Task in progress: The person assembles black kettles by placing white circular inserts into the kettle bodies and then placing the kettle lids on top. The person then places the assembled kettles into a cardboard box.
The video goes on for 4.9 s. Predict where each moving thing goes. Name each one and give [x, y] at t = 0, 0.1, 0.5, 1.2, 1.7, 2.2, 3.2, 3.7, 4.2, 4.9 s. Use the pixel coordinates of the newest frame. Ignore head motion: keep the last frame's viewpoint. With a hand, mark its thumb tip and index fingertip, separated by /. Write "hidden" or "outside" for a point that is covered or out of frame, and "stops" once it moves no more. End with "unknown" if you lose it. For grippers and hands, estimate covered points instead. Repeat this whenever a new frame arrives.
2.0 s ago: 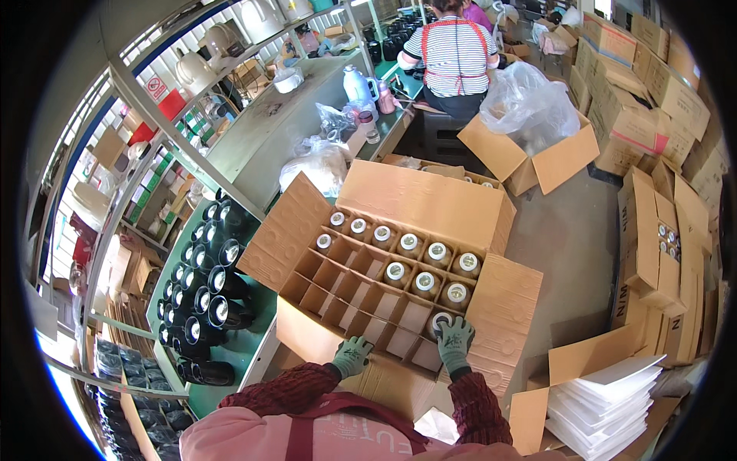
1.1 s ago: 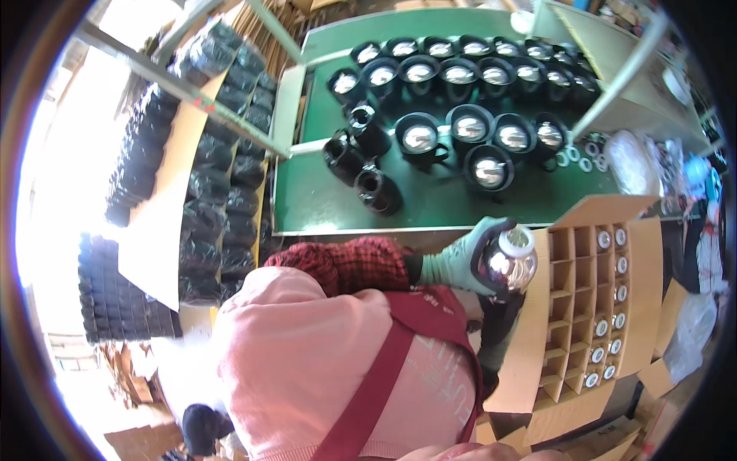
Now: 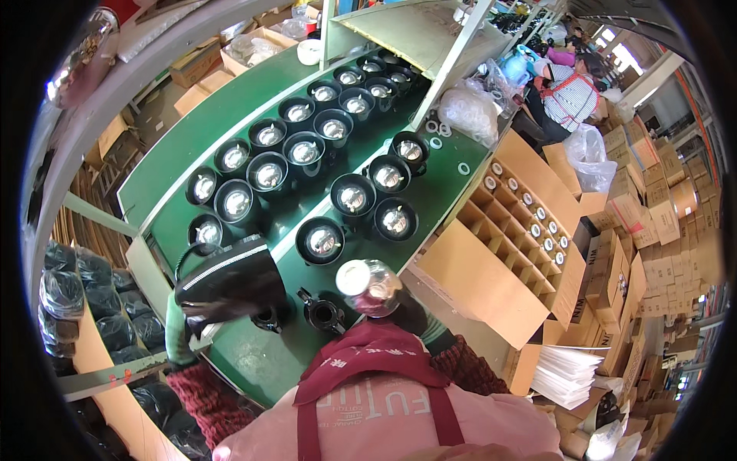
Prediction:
silver glass flask liner: [371, 287] [348, 291] hidden hidden hidden hidden hidden [319, 244] stops
black kettle body: [230, 282] [246, 304] [309, 312] [320, 265] [331, 262] [301, 270] [321, 242] stops
smartphone: hidden hidden hidden hidden hidden hidden outside [196, 0] outside outside
left hand: [191, 300]/[192, 285] [200, 313]/[200, 294] [267, 328]/[270, 291] [239, 266]/[232, 239] [214, 263]/[215, 252] [215, 210]/[218, 196] [220, 205]/[222, 190] [262, 260]/[263, 242] [269, 294]/[266, 280] [286, 302]/[283, 287]
right hand: [401, 292]/[371, 278] [380, 294]/[357, 271] [351, 305]/[336, 271] [364, 291]/[361, 264] [362, 286]/[369, 250] [323, 294]/[325, 263] [288, 241]/[279, 217] [177, 21]/outside [181, 13]/outside [186, 22]/outside

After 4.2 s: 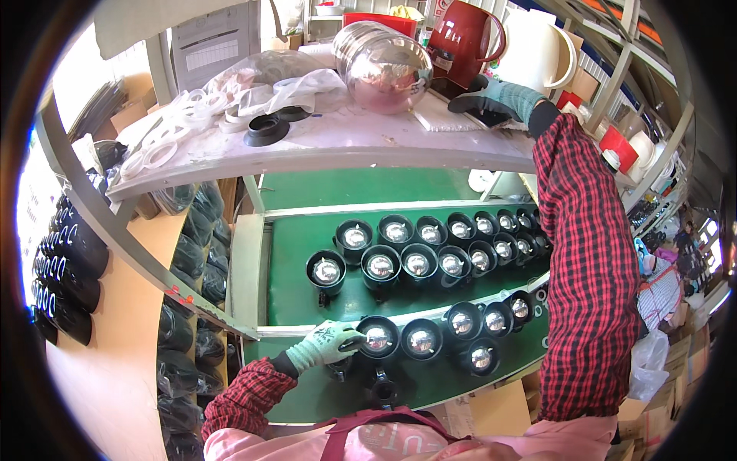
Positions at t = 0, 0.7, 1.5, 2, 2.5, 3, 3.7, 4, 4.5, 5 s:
silver glass flask liner: [421, 341] [421, 341] [421, 341] [421, 341] [421, 341] [421, 341] [421, 341] [420, 344] [266, 281] [285, 264]
black kettle body: [421, 341] [421, 341] [421, 341] [421, 341] [421, 341] [421, 341] [421, 341] [418, 344] [274, 292] [288, 270]
black kettle with silver liner: [377, 339] [377, 339] [377, 339] [377, 339] [377, 339] [377, 339] [366, 332] [376, 319] [283, 238] [302, 233]
smartphone: [458, 97] [460, 102] [486, 56] [502, 51] [462, 85] hidden hidden hidden hidden hidden
left hand: [358, 351]/[363, 339] [363, 365]/[368, 352] [368, 364]/[370, 355] [368, 365]/[371, 356] [354, 362]/[359, 352] [343, 359]/[342, 344] [399, 334]/[384, 318] [401, 330]/[406, 313] [261, 248]/[274, 237] [289, 243]/[296, 240]
right hand: [450, 104]/[463, 100] [446, 112]/[460, 98] [484, 89]/[510, 39] [489, 83]/[527, 36] [455, 91]/[476, 91] [501, 243]/[496, 214] [438, 415]/[442, 408] [439, 417]/[440, 410] [426, 401]/[426, 393] [435, 415]/[436, 408]

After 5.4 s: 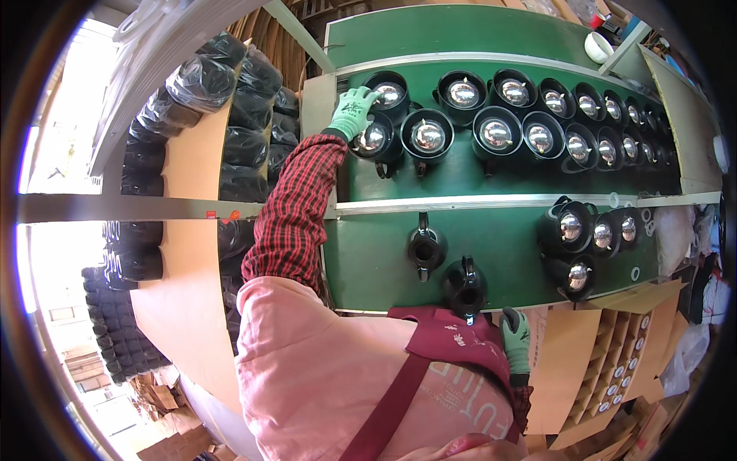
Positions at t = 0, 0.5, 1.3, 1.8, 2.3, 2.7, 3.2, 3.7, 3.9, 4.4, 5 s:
black kettle body: [465, 287] [465, 287] [464, 284] [489, 273] [489, 278] [489, 278] [489, 278] [489, 278] [489, 278] [476, 258] [514, 324]
silver glass flask liner: hidden hidden hidden [627, 381] [623, 376] [618, 364] [622, 377] [572, 375] [563, 369] [558, 358] hidden
left hand: [371, 119]/[379, 94] [351, 125]/[356, 116] [428, 207]/[440, 183] [473, 274]/[489, 248] [546, 335]/[560, 323] [540, 363]/[551, 352] [557, 360]/[570, 344] [547, 370]/[566, 309] [534, 378]/[550, 308] [476, 256]/[469, 235] [497, 306]/[510, 287]
right hand: [502, 319]/[505, 310] [501, 317]/[506, 309] [466, 296]/[486, 280] [503, 290]/[506, 278] [607, 363]/[612, 367] [605, 352]/[611, 355] [621, 382]/[627, 378] [567, 357]/[584, 337] [528, 354]/[539, 342] [548, 358]/[548, 329] [528, 345]/[532, 323]

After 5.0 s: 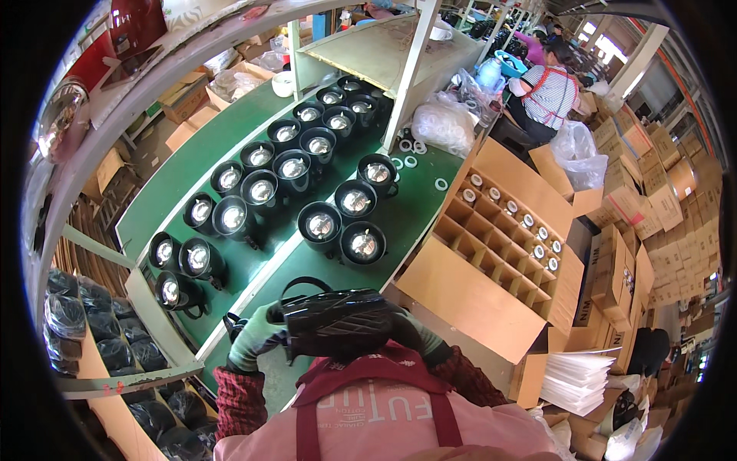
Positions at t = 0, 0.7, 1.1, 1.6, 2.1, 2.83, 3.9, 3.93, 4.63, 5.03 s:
black kettle body: [336, 323] [325, 315] [289, 274] [292, 265] stops
black kettle body: [238, 331] [238, 331] [238, 331] [238, 331] [238, 331] [238, 331] [254, 334] [252, 334] [275, 335] [315, 338]
silver glass flask liner: [538, 251] [538, 251] [538, 251] [538, 251] [538, 251] [541, 250] [357, 323] [356, 323] [339, 328] [314, 318]
left hand: [298, 324]/[301, 305] [296, 323]/[296, 303] [309, 349]/[305, 339] [307, 322]/[305, 315] [363, 328]/[361, 321] [410, 321]/[404, 307] [257, 322]/[232, 310] [250, 327]/[230, 318] [243, 347]/[243, 332] [279, 357]/[278, 324]
right hand: [376, 323]/[363, 307] [387, 307]/[376, 287] [312, 296]/[308, 282] [330, 292]/[324, 277] [510, 280]/[510, 279] [536, 265]/[545, 254] [384, 338]/[379, 334] [380, 340]/[373, 333] [362, 330]/[345, 316] [354, 334]/[345, 301]

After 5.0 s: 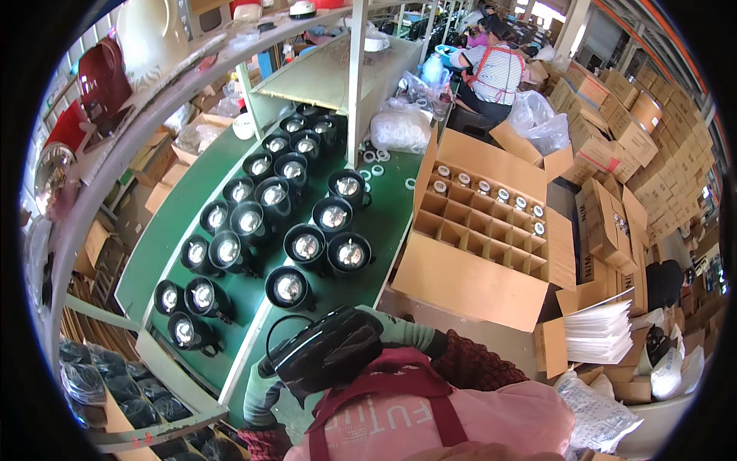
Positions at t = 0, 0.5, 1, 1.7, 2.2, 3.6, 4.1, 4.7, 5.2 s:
black kettle body: [326, 350] [298, 359] [273, 327] [266, 322] stops
silver glass flask liner: [319, 333] [291, 329] [267, 324] stops
left hand: [295, 373]/[287, 344] [301, 380]/[291, 361] [276, 344]/[265, 342] [276, 334]/[264, 334] [293, 366]/[281, 373] outside unknown
right hand: [362, 339]/[346, 310] [336, 365]/[326, 339] [296, 339]/[285, 326] [310, 286]/[312, 288] [342, 328]/[343, 329] outside unknown

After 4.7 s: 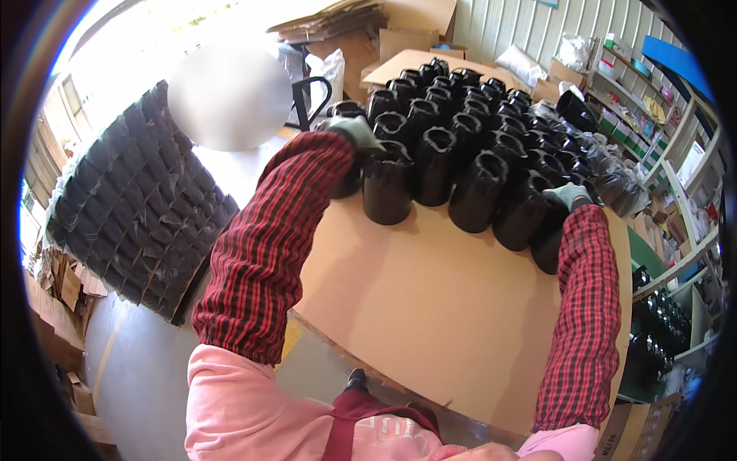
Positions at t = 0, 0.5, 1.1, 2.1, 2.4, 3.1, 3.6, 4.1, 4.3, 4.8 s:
bunch of black kettle bodies: [371, 173] [360, 189] [303, 154] [422, 382] [605, 459] [623, 375] [613, 351] [619, 336] stops
bunch of black kettle bodies: [539, 221] [542, 246] [440, 218] [568, 436] outside [610, 450] [620, 385] [637, 383] [655, 377] [629, 375]
left hand: [372, 157]/[343, 127] [364, 162]/[352, 132] [317, 120]/[337, 96] [381, 302]/[443, 259] [622, 426]/[655, 411] [635, 360]/[643, 351] [611, 345]/[619, 327] [620, 366]/[629, 347] [618, 384]/[628, 363] [621, 372]/[630, 354]
right hand: [530, 191]/[550, 185] [555, 216]/[558, 174] [458, 188]/[468, 183] outside/[605, 439] outside [610, 455]/[621, 448] [626, 383]/[630, 380] [645, 397]/[648, 385] [663, 388]/[668, 379] [645, 379]/[651, 373]

